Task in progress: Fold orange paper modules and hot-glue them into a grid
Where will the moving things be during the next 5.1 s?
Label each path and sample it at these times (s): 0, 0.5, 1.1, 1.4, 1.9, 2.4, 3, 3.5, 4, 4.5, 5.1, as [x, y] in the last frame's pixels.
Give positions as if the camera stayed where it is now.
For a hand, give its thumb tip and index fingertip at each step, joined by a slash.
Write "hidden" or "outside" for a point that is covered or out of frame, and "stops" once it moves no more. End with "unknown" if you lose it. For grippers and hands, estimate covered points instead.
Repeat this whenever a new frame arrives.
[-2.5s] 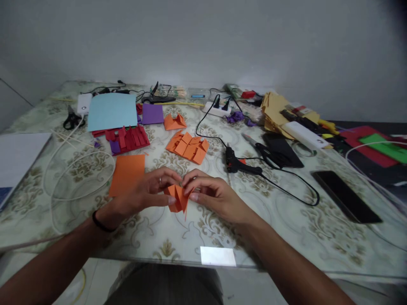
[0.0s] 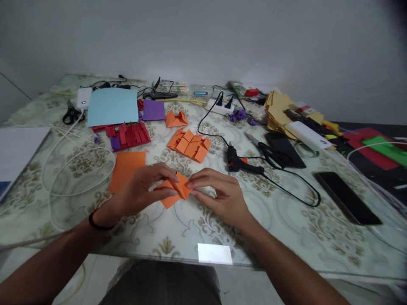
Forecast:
folded orange paper: [177, 188] [180, 192] [181, 194] [180, 192] [181, 184] [182, 180] [183, 181] [184, 180] [185, 186] [184, 192] [183, 187]
left hand: [178, 192]/[178, 184] [177, 195]/[179, 186] [179, 193]/[182, 194] [178, 192]/[181, 191] [180, 195]/[179, 194] [181, 196]/[177, 194] [182, 195]/[176, 196] [184, 196]/[180, 196] [178, 187]/[175, 187] [182, 190]/[175, 193] [181, 189]/[180, 188]
right hand: [190, 190]/[186, 189] [189, 203]/[184, 197] [191, 196]/[186, 193] [189, 196]/[190, 186] [186, 195]/[185, 190] [189, 195]/[186, 191] [189, 196]/[187, 193] [190, 193]/[187, 194] [195, 186]/[192, 186] [186, 190]/[184, 185] [188, 191]/[189, 193]

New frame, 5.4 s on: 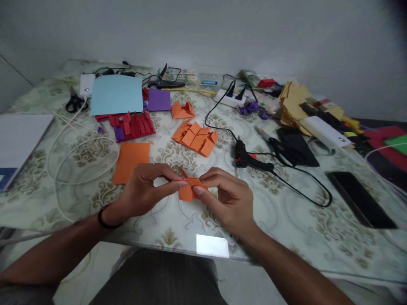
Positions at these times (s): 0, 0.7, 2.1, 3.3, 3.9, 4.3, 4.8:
folded orange paper: [189, 186] [188, 191] [192, 179] [188, 173] [184, 179] [183, 182] [188, 170]
left hand: [186, 185]/[182, 186] [188, 184]/[181, 190] [185, 189]/[193, 163] [185, 175]/[177, 173] [185, 185]/[176, 192] [182, 189]/[171, 193] [184, 176]/[179, 180]
right hand: [194, 187]/[196, 193] [187, 187]/[192, 194] [198, 188]/[194, 178] [189, 178]/[194, 181] [189, 186]/[195, 191] [193, 191]/[199, 193] [199, 178]/[203, 181]

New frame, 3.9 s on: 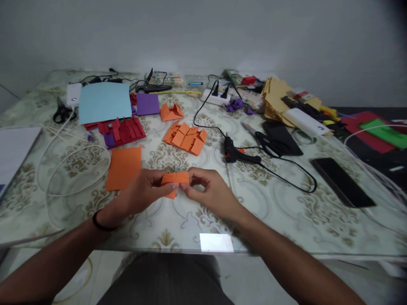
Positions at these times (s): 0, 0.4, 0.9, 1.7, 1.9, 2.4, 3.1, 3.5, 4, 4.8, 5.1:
folded orange paper: [175, 180] [174, 183] [177, 171] [179, 172] [180, 171] [188, 170] [181, 170] [177, 173] [178, 172] [181, 167] [181, 169]
left hand: [176, 185]/[169, 194] [174, 189]/[163, 194] [174, 177]/[170, 181] [174, 179]/[167, 170] [175, 178]/[168, 177] [173, 180]/[176, 165] [178, 182]/[174, 186] [174, 186]/[169, 192] [175, 185]/[172, 191] [168, 182]/[167, 183] [172, 183]/[170, 184]
right hand: [179, 186]/[186, 190] [184, 191]/[190, 192] [188, 178]/[193, 180] [184, 181]/[191, 166] [184, 176]/[191, 162] [186, 180]/[189, 163] [179, 184]/[186, 166] [181, 187]/[186, 171] [178, 188]/[185, 166] [182, 181]/[193, 166] [180, 183]/[192, 169]

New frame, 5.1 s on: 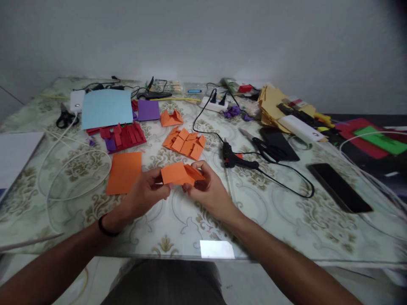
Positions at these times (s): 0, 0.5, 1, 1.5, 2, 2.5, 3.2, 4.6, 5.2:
folded orange paper: [181, 174] [175, 177] [170, 171] [175, 177] [174, 181] [175, 179] [177, 176] [175, 178] [172, 182]
left hand: [172, 187]/[171, 188] [170, 190]/[170, 195] [170, 183]/[168, 187] [173, 187]/[173, 179] [175, 185]/[172, 188] [171, 183]/[169, 172] [167, 181]/[169, 181] [171, 185]/[167, 176] [172, 183]/[157, 191]
right hand: [180, 188]/[192, 174] [180, 192]/[188, 176] [191, 177]/[191, 165] [183, 183]/[183, 183] [180, 187]/[179, 189] [183, 176]/[181, 183] [189, 172]/[183, 174] [185, 177]/[185, 178] [185, 178]/[188, 181]

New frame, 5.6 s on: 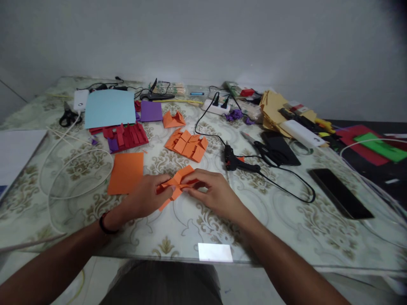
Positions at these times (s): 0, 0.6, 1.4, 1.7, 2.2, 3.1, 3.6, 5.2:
folded orange paper: [176, 185] [174, 192] [175, 189] [180, 192] [179, 191] [179, 193] [176, 188] [177, 198]
left hand: [172, 186]/[161, 193] [177, 185]/[168, 192] [173, 183]/[175, 181] [178, 182]/[175, 181] [174, 176]/[174, 175] [167, 186]/[171, 173] [172, 181]/[173, 175] unknown
right hand: [182, 188]/[181, 186] [181, 186]/[182, 187] [181, 187]/[179, 177] [182, 180]/[180, 175] [180, 180]/[183, 183] [181, 189]/[181, 184] [180, 179]/[182, 175] [180, 187]/[183, 180]

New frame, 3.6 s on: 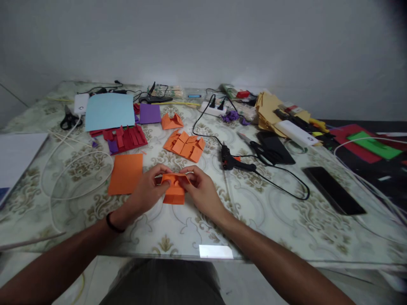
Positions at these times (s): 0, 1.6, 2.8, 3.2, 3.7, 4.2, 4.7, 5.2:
folded orange paper: [175, 187] [176, 196] [173, 188] [168, 195] [167, 189] [161, 186] [166, 180] [174, 179]
right hand: [178, 179]/[180, 174] [178, 186]/[180, 179] [175, 181]/[173, 175] [186, 193]/[174, 189] [173, 186]/[175, 176] [170, 184]/[174, 182] [176, 177]/[181, 179] [178, 186]/[178, 166]

